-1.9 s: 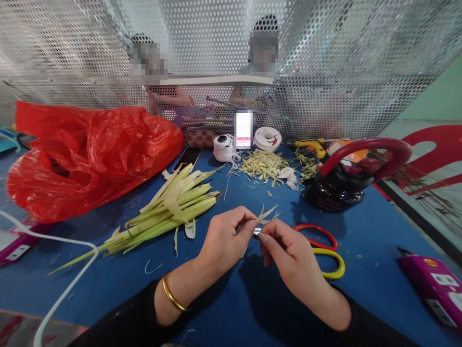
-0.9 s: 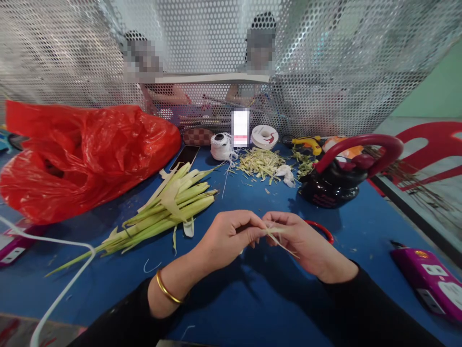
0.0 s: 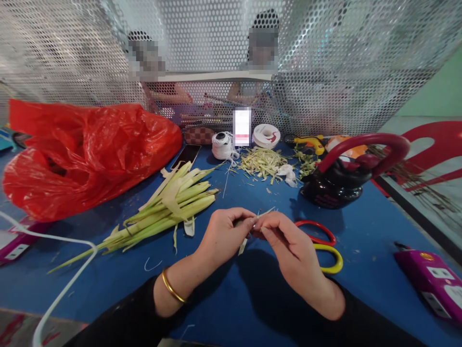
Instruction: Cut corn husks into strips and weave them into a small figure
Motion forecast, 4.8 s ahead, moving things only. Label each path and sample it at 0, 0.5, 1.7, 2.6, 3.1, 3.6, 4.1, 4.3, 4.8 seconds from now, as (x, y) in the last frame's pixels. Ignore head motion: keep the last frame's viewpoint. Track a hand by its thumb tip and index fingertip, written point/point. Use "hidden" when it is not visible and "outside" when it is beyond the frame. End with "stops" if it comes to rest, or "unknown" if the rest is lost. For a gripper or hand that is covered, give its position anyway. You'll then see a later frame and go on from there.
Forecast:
small bunch of corn husk strips tied with thread: (257, 218) (257, 224) (253, 211) (266, 239) (258, 216) (255, 214) (254, 215) (248, 228) (249, 226)
left hand: (256, 221)/(262, 226) (255, 225)/(264, 229) (253, 214)/(255, 216) (261, 240)/(268, 248) (258, 219)/(258, 225) (257, 216)/(258, 217) stops
right hand: (264, 229)/(259, 237) (266, 231)/(260, 239) (257, 230)/(257, 239) (270, 221)/(269, 232) (254, 226)/(259, 236) (257, 233)/(253, 239) (264, 228)/(261, 238) (268, 227)/(267, 237) (259, 229)/(252, 226)

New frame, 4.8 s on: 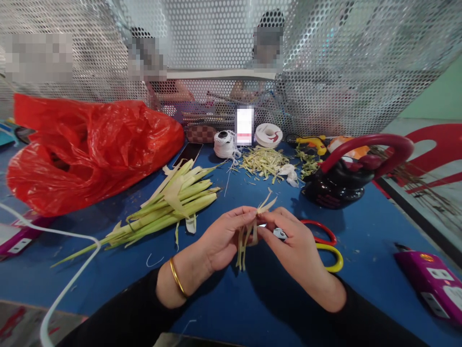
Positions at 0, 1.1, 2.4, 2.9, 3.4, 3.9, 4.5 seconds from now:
small bunch of corn husk strips tied with thread: (251, 224) (253, 217) (252, 222) (259, 222) (264, 218) stops
left hand: (261, 213)/(257, 217) (256, 214)/(253, 211) (260, 209)/(255, 213) (261, 221)/(263, 223) (259, 224)/(265, 224) (262, 224)/(268, 226) (263, 224)/(270, 226)
right hand: (261, 227)/(254, 225) (266, 216)/(270, 230) (260, 223)/(257, 229) (267, 225)/(261, 228) (268, 216)/(270, 226) (265, 215)/(272, 232) (265, 217)/(272, 241)

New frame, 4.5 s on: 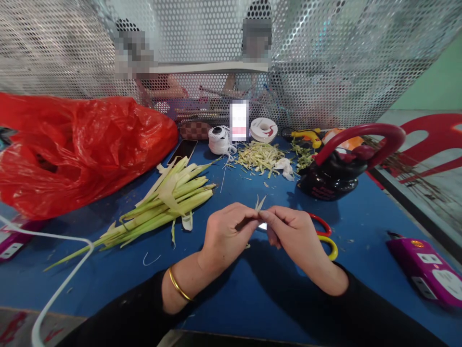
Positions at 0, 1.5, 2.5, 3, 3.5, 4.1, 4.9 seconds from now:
small bunch of corn husk strips tied with thread: (258, 210) (257, 211) (257, 210) (258, 210) (256, 209) (255, 214) (249, 225)
right hand: (259, 212)/(267, 235) (265, 215)/(263, 214) (264, 215)/(261, 207) (264, 213)/(263, 219) (263, 218)/(262, 219) (265, 217)/(260, 220) (268, 218)/(257, 219)

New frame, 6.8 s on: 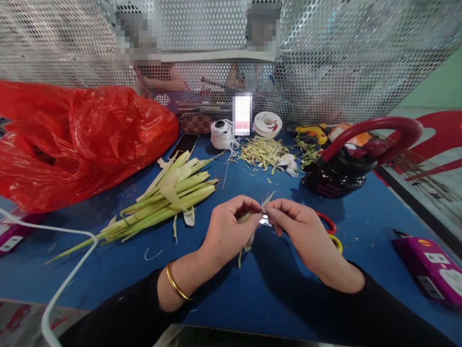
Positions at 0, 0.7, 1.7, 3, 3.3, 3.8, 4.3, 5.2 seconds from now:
small bunch of corn husk strips tied with thread: (260, 212) (258, 220) (254, 215) (252, 211) (252, 214) (263, 225) (259, 227) (261, 238)
left hand: (261, 215)/(262, 213) (263, 206)/(259, 213) (246, 195)/(240, 199) (245, 194)/(238, 198) (249, 198)/(243, 204) (255, 196)/(247, 204) (252, 198)/(248, 205) (265, 219)/(272, 222)
right hand: (265, 208)/(266, 218) (265, 209)/(265, 217) (272, 206)/(271, 201) (274, 209)/(273, 220) (276, 210)/(275, 223) (277, 200)/(277, 213) (272, 201)/(275, 215) (264, 210)/(267, 221)

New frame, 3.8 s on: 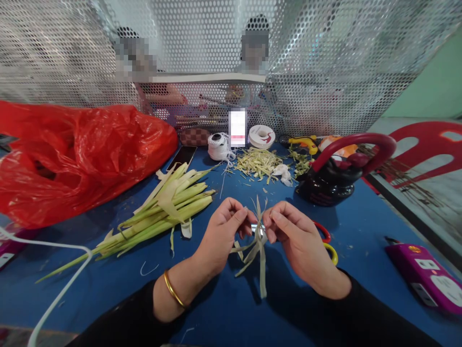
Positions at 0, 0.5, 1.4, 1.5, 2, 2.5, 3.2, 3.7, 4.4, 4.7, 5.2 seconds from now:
small bunch of corn husk strips tied with thread: (258, 236) (255, 238) (258, 249) (259, 248) (261, 241) (262, 240) (264, 241) (258, 238) (264, 238) (261, 240) (266, 238)
left hand: (250, 208)/(243, 215) (248, 209)/(244, 216) (261, 229)/(268, 232) (262, 228)/(266, 231) (260, 217)/(261, 222) (259, 218)/(260, 220) (261, 218)/(261, 224) (258, 220)/(255, 217) (253, 221)/(259, 219) (249, 220)/(257, 218) (252, 220)/(262, 222)
right hand: (271, 211)/(272, 224) (267, 212)/(270, 225) (260, 220)/(263, 231) (263, 219)/(262, 229) (262, 224)/(260, 218) (264, 217)/(267, 225) (267, 218)/(270, 225) (261, 223)/(265, 231) (259, 218)/(261, 227) (255, 222)/(257, 229) (268, 217)/(263, 200)

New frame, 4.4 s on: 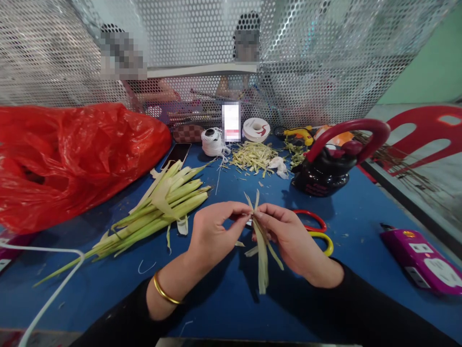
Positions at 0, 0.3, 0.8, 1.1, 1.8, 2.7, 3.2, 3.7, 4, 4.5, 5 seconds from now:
small bunch of corn husk strips tied with thread: (258, 231) (255, 233) (260, 231) (259, 237) (259, 240) (263, 236) (267, 227) (270, 225) (268, 216) (260, 228) (252, 235)
left hand: (247, 215)/(252, 213) (242, 214)/(251, 212) (245, 214)/(255, 215) (246, 214)/(254, 215) (250, 216)/(255, 218) (250, 216)/(255, 217) (250, 219)/(255, 220) (250, 218)/(255, 219) (246, 218)/(252, 221) (248, 216)/(251, 223) (244, 210)/(248, 219)
right hand: (252, 212)/(255, 220) (248, 216)/(251, 223) (261, 211)/(256, 194) (256, 216)/(248, 214) (253, 218)/(251, 221) (258, 211)/(261, 221) (266, 202)/(269, 211) (270, 199)/(272, 208) (273, 197)/(277, 206) (269, 200)/(271, 208) (262, 205)/(265, 213)

